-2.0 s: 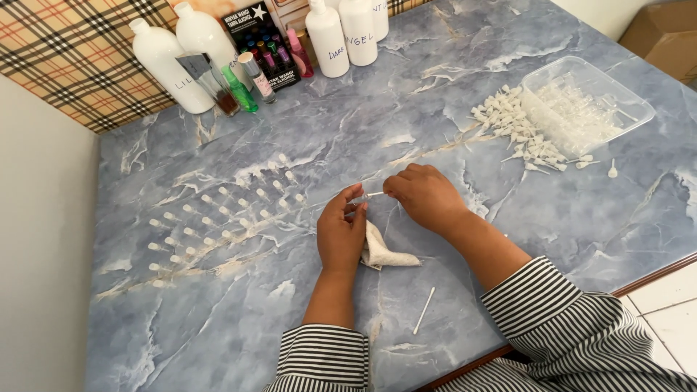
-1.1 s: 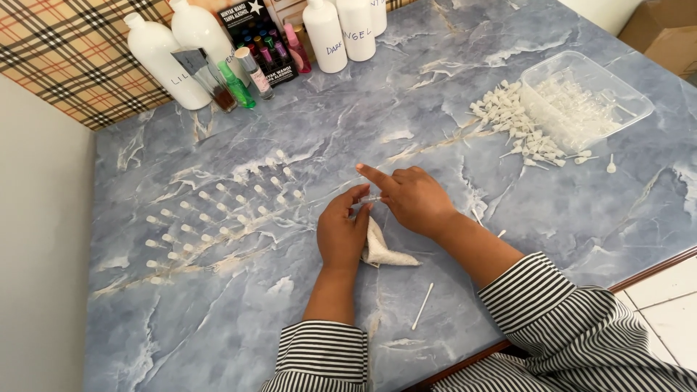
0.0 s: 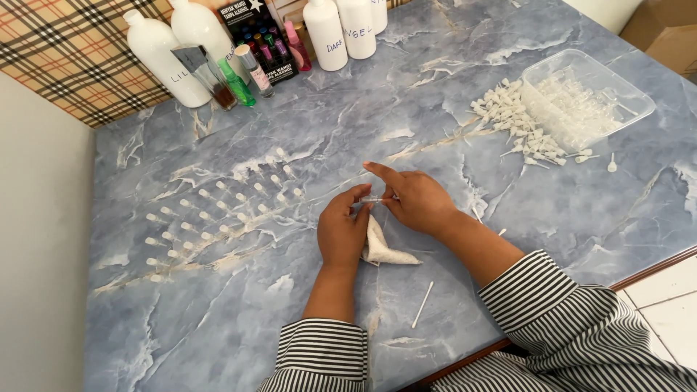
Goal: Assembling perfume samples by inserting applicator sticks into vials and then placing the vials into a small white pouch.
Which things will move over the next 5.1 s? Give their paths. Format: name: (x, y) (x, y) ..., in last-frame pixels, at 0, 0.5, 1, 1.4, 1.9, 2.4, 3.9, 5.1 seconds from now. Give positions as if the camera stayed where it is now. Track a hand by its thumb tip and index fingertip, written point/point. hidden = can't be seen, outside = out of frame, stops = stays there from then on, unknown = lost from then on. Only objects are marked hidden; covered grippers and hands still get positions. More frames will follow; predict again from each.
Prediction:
white cotton swab: (379, 200) (393, 189) (392, 226) stops
left hand: (369, 205)/(368, 184) (360, 199)/(358, 183) (364, 198)/(360, 182) (362, 197)/(357, 179) (364, 201)/(364, 182) (366, 203)/(361, 182) (506, 163)/(511, 146) (463, 151)/(465, 138)
right hand: (387, 201)/(368, 165) (400, 191)/(388, 181) (379, 203)/(372, 190) (375, 203)/(367, 186) (375, 205)/(368, 188) (377, 207)/(369, 187) (523, 140)/(520, 132) (470, 155)/(471, 138)

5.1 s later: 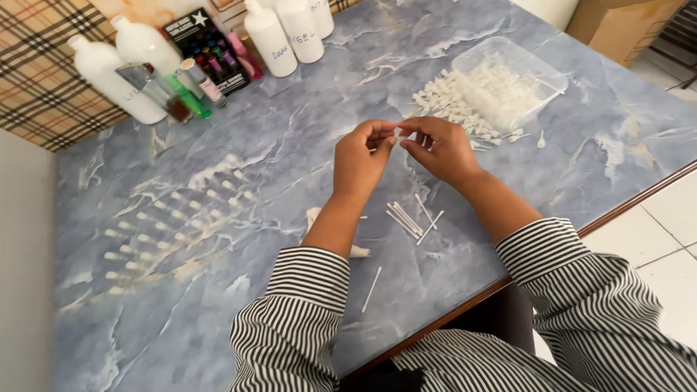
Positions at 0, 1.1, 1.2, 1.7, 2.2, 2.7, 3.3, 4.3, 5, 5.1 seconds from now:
white cotton swab: (363, 217) (363, 217) (363, 217) (341, 212) (323, 202) (319, 203) (317, 201) (320, 200) (335, 220) (337, 223)
white applicator stick cap: (396, 133) (302, 204) (299, 203) (297, 202) (304, 203) (305, 202) (304, 201) (302, 202) (290, 206) (290, 205)
small cream cloth: (327, 234) (327, 234) (327, 234) (327, 234) (327, 234) (327, 234) (327, 234) (327, 234) (314, 256) (315, 254)
left hand: (391, 139)/(391, 127) (292, 203)/(296, 199) (289, 203)/(294, 198) (291, 203)/(294, 197) (300, 204)/(301, 198) (300, 203)/(302, 198) (299, 202)/(301, 198) (297, 201)/(300, 199) (281, 203)/(287, 195) (280, 202)/(288, 193)
right hand: (402, 142)/(400, 126) (325, 206)/(318, 191) (331, 211)/(326, 200) (342, 206)/(347, 204) (327, 199)/(334, 203) (320, 202)/(322, 198) (322, 198)/(314, 185) (325, 200)/(313, 183) (307, 267)/(303, 257) (310, 261)/(310, 255)

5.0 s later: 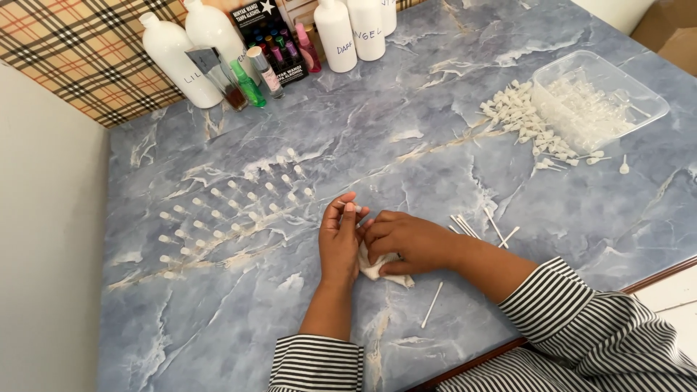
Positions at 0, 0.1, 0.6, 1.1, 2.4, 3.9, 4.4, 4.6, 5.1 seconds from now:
white cotton swab: (404, 228) (407, 231) (420, 247) stops
white applicator stick cap: (356, 208) (355, 207) hidden hidden hidden (368, 190) (378, 166) (377, 169) (373, 174)
small cream cloth: (381, 265) (381, 262) (386, 218) (389, 223) (390, 232) (389, 266) stops
left hand: (348, 205)/(353, 196) (347, 204)/(353, 194) (362, 208)/(366, 192) (382, 227)/(376, 216) (377, 219)/(373, 210) (373, 197)/(363, 180) (380, 194)/(367, 168) (379, 194)/(372, 173) (376, 192)/(372, 178)
right hand: (374, 275)/(369, 264) (376, 269)/(374, 262) (389, 216)/(392, 211) (388, 222)/(386, 213) (387, 230)/(386, 216) (372, 196)/(368, 188) (380, 170)/(379, 157) (378, 175)/(376, 163) (375, 178)/(372, 170)

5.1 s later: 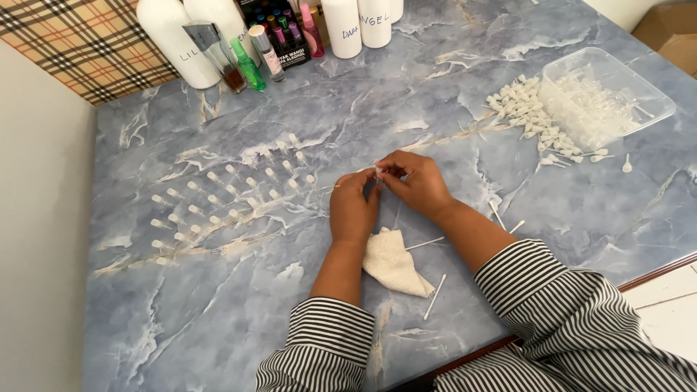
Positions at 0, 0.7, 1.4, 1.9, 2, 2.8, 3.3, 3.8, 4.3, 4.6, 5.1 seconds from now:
small clear vial: (377, 179) (374, 180) (375, 178) (383, 170) (382, 171) (376, 171) (377, 174) (378, 172) (379, 172) (376, 172) (333, 186)
white applicator stick cap: (378, 170) (374, 170) (374, 171) (382, 157) (381, 158) (385, 168) (385, 171) (377, 162) (378, 163) (377, 163) (331, 177)
left hand: (380, 189)/(376, 174) (381, 189)/(377, 173) (379, 184)/(376, 172) (376, 179)/(383, 171) (378, 180)/(382, 171) (373, 181)/(365, 167) (373, 182)/(368, 166) (376, 180)/(373, 165) (376, 181)/(378, 165) (374, 177)/(373, 162) (336, 185)/(332, 169)
right hand: (380, 174)/(377, 165) (379, 176)/(375, 172) (385, 187)/(375, 167) (381, 185)/(382, 151) (383, 185)/(380, 152) (385, 177)/(385, 163) (381, 179)/(384, 168) (383, 177)/(383, 165) (381, 178)/(382, 164) (380, 172)/(379, 160) (345, 179)/(345, 168)

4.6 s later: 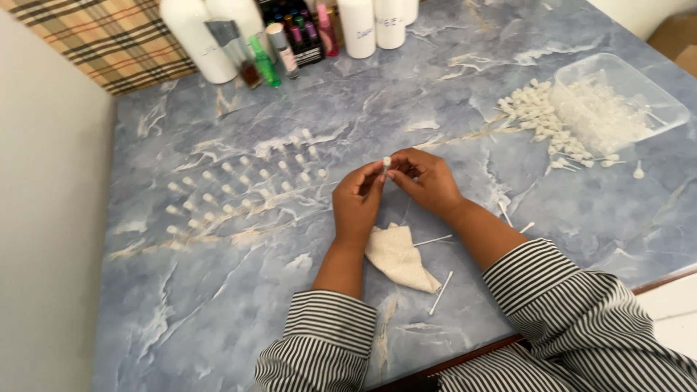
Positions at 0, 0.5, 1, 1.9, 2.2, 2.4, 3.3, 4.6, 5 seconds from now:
small clear vial: (386, 171) (344, 181) (207, 247) (194, 248) (195, 247) stops
white applicator stick cap: (387, 161) (348, 169) (208, 235) (192, 240) (193, 239) (198, 237) (197, 244) stops
small cream cloth: (397, 258) (397, 258) (397, 258) (397, 258) (397, 258) (397, 258) (414, 270) (445, 260) (445, 260)
left hand: (383, 176)/(383, 161) (346, 182)/(342, 166) (217, 248)/(207, 233) (213, 270)/(198, 248) (210, 269)/(198, 248) (212, 268)/(199, 251) (369, 280)/(379, 266) (419, 183)/(413, 165) (420, 184)/(414, 163)
right hand: (388, 172)/(389, 160) (354, 177)/(355, 166) (225, 237)/(219, 229) (215, 242)/(210, 238) (217, 242)/(211, 237) (219, 243)/(214, 232) (410, 192)/(404, 177) (414, 169)/(407, 161) (414, 168)/(408, 160)

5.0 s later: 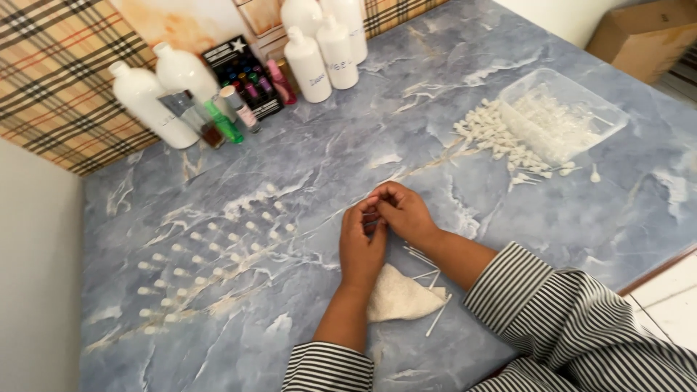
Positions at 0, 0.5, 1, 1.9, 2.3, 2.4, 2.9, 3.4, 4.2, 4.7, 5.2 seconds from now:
small clear vial: hidden hidden hidden hidden (558, 111) (549, 107) (424, 162) (366, 210) stops
left hand: (383, 220)/(375, 201) (405, 183)/(399, 166) (543, 132)/(545, 120) (554, 128)/(556, 126) (552, 122)/(560, 111) (548, 118)/(558, 105) (430, 171)/(422, 156) (366, 219)/(357, 206) stops
right hand: (378, 203)/(371, 196) (422, 149)/(417, 139) (564, 114)/(564, 106) (559, 126)/(560, 122) (564, 111)/(563, 107) (557, 105)/(557, 102) (426, 156)/(425, 149) (368, 206)/(363, 201) (377, 209)/(367, 197) (375, 211)/(371, 202) (374, 209)/(371, 202)

